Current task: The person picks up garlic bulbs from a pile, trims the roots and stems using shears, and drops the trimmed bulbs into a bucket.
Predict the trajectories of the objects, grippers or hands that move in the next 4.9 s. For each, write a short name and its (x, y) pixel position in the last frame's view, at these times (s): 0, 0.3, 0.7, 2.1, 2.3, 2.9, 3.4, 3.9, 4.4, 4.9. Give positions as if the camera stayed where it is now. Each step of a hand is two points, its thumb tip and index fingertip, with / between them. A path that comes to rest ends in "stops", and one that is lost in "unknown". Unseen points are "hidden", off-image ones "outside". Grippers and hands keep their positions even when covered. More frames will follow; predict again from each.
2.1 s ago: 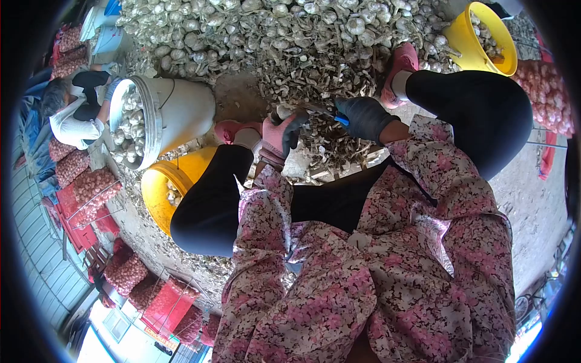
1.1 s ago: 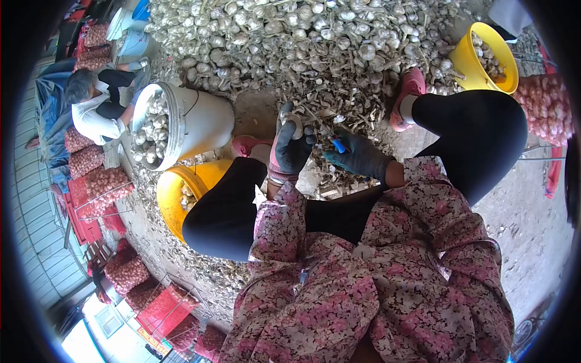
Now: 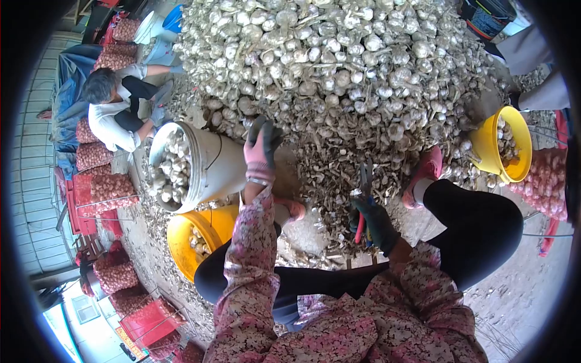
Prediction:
shears with blue and red handles: (366, 198) (366, 192) (365, 188) (347, 224) (351, 224) (351, 229) (346, 228) (370, 212) (368, 193) (363, 189)
garlic bulb: hidden (296, 69) (313, 118) (318, 205) (319, 205) (322, 208) (320, 210) (319, 207) hidden hidden
left hand: (270, 128)/(268, 120) (304, 73)/(283, 67) (324, 120)/(316, 122) (330, 212)/(320, 195) (332, 211)/(324, 194) (329, 214)/(320, 202) (332, 214)/(322, 202) (329, 213)/(325, 201) (252, 135)/(249, 126) (307, 68)/(282, 57)
right hand: (357, 201)/(355, 207) (356, 197)/(356, 198) (358, 196)/(371, 180) (350, 234)/(358, 206) (350, 235)/(361, 208) (353, 241)/(362, 210) (349, 241)/(357, 209) (366, 220)/(377, 216) (361, 198)/(360, 207) (352, 200)/(358, 195)

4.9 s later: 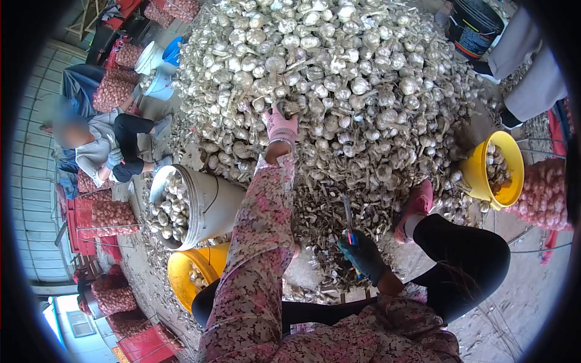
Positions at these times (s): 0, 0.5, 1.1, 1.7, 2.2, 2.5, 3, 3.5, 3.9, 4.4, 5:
shears with blue and red handles: (350, 232) (336, 254) (343, 261) (339, 269) (330, 262) (329, 262) (332, 260) (346, 251) (348, 242) (348, 242) (339, 255)
garlic bulb: (288, 108) (303, 234) (322, 258) (304, 249) (311, 251) (308, 247) (285, 243) hidden hidden hidden hidden
garlic bulb: hidden hidden hidden hidden hidden hidden hidden hidden (271, 62) (265, 61) (223, 228)
left hand: (296, 115)/(273, 104) (312, 239)/(310, 231) (333, 267)/(324, 250) (292, 251)/(300, 245) (299, 251)/(309, 245) (296, 249)/(312, 244) (274, 241)/(282, 239) (206, 185)/(197, 176) (276, 71)/(255, 63) (270, 67)/(257, 61) (220, 238)/(242, 223)
right hand: (339, 244)/(347, 238) (338, 264)/(350, 235) (347, 268)/(352, 256) (329, 280)/(338, 265) (322, 274)/(325, 264) (322, 272)/(323, 271) (326, 271)/(333, 270) (338, 250)/(337, 259) (339, 240)/(339, 244) (340, 241)/(340, 245) (334, 264)/(336, 264)

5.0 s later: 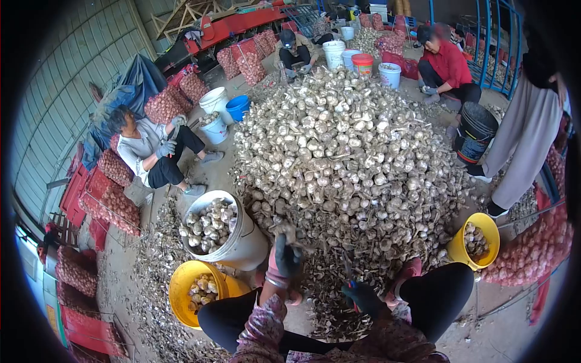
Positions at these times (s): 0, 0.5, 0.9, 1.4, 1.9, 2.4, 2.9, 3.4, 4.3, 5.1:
shears with blue and red handles: (350, 281) (346, 296) (337, 291) (340, 303) (353, 295) (342, 299) (348, 288) (350, 281) (340, 286) (338, 297)
garlic bulb: (285, 232) (298, 274) (310, 276) (321, 290) (322, 284) (320, 280) hidden hidden hidden hidden
garlic bulb: hidden hidden hidden hidden hidden hidden hidden (312, 173) (329, 290) (332, 301)
left hand: (283, 236)/(298, 234) (306, 277)/(306, 274) (319, 285)/(308, 267) (327, 298)/(319, 282) (325, 293)/(322, 277) (320, 285)/(323, 280) (232, 230)/(243, 221) (320, 170)/(309, 169) (340, 300)/(336, 282) (337, 312)/(337, 300)
right hand: (346, 286)/(346, 290) (339, 303)/(351, 292) (337, 301)/(349, 275) (339, 309)/(346, 291) (348, 301)/(355, 297) (335, 306)/(339, 301) (341, 292)/(339, 296) (343, 280)/(340, 284) (335, 290)/(345, 280) (335, 305)/(343, 295)

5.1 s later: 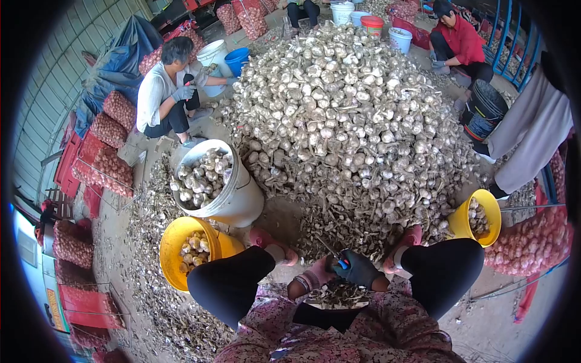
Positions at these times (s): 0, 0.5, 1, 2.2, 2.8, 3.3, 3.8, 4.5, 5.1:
shears with blue and red handles: (340, 260) (348, 252) (347, 254) (351, 264) (344, 264) (356, 254) (360, 241) (360, 235) (365, 243)
garlic bulb: (331, 264) (334, 260) (316, 240) (340, 255) (325, 239) (294, 228) hidden hidden hidden
garlic bulb: hidden hidden hidden hidden hidden hidden hidden (338, 197) (318, 230)
left hand: (336, 276)/(337, 262) (341, 274)/(334, 255) (319, 244)/(319, 236) (342, 266)/(338, 247) (320, 242)/(327, 237) (288, 225)/(294, 219) (315, 164)/(315, 161) (330, 214)/(330, 203) (320, 233)/(319, 228)
right hand: (336, 268)/(345, 258) (340, 268)/(343, 262) (348, 259)/(357, 245) (349, 268)/(356, 265) (335, 272)/(339, 263) (348, 256)/(346, 264) (357, 238)/(349, 246) (351, 237)/(357, 232) (354, 247)/(358, 245)

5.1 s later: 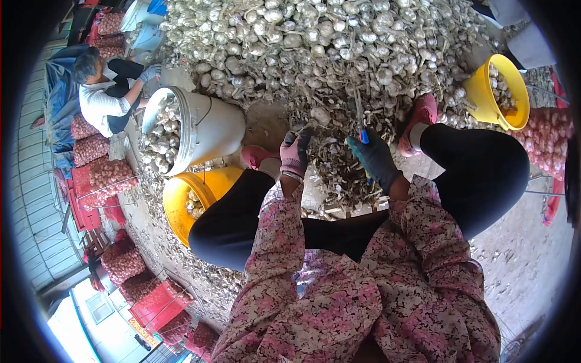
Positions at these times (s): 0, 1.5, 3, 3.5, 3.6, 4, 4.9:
shears with blue and red handles: (362, 132) (340, 162) (354, 146) (360, 130) (364, 128) (370, 128) (385, 126)
garlic bulb: (300, 131) (316, 145) hidden hidden hidden hidden hidden
left hand: (304, 133)/(302, 127) (324, 155)/(303, 134) (208, 123)/(216, 111) (317, 100)/(298, 99) (335, 115)/(313, 110) (356, 109)/(337, 96) (347, 94)/(345, 94)
right hand: (349, 142)/(355, 137) (341, 173)/(351, 144) (346, 146)/(346, 154) (349, 129)/(350, 138) (354, 128)/(353, 135) (359, 128)/(357, 133) (379, 121)/(375, 124)

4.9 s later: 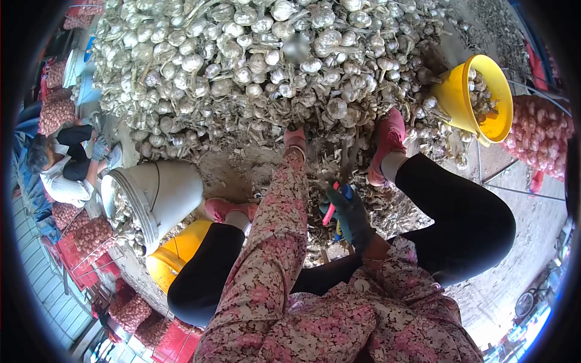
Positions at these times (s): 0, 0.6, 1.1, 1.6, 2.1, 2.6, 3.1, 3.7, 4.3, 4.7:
shears with blue and red handles: (342, 189) (323, 206) (309, 227) (295, 228) (295, 227) (301, 225) (305, 228) (307, 210) (308, 199) (304, 201)
garlic bulb: (296, 124) (295, 170) (267, 217) (263, 210) (261, 215) (266, 219) (272, 222) hidden hidden hidden
garlic bulb: hidden hidden hidden hidden hidden hidden hidden hidden (248, 132) (243, 160)
left hand: (299, 120)/(298, 119) (296, 183)/(288, 171) (263, 214)/(272, 206) (279, 218)/(257, 200) (273, 220)/(251, 209) (283, 227)/(258, 212) (287, 231)/(266, 217) (139, 254)/(137, 240) (248, 133)/(250, 130) (254, 162)/(250, 155)
right hand: (333, 188)/(330, 185) (317, 220)/(327, 205) (305, 235)/(314, 224) (300, 235)/(303, 206) (299, 244)/(305, 213) (306, 237)/(309, 212) (307, 238)/(311, 218) (299, 220)/(302, 219) (298, 203)/(300, 206) (291, 210)/(302, 198)

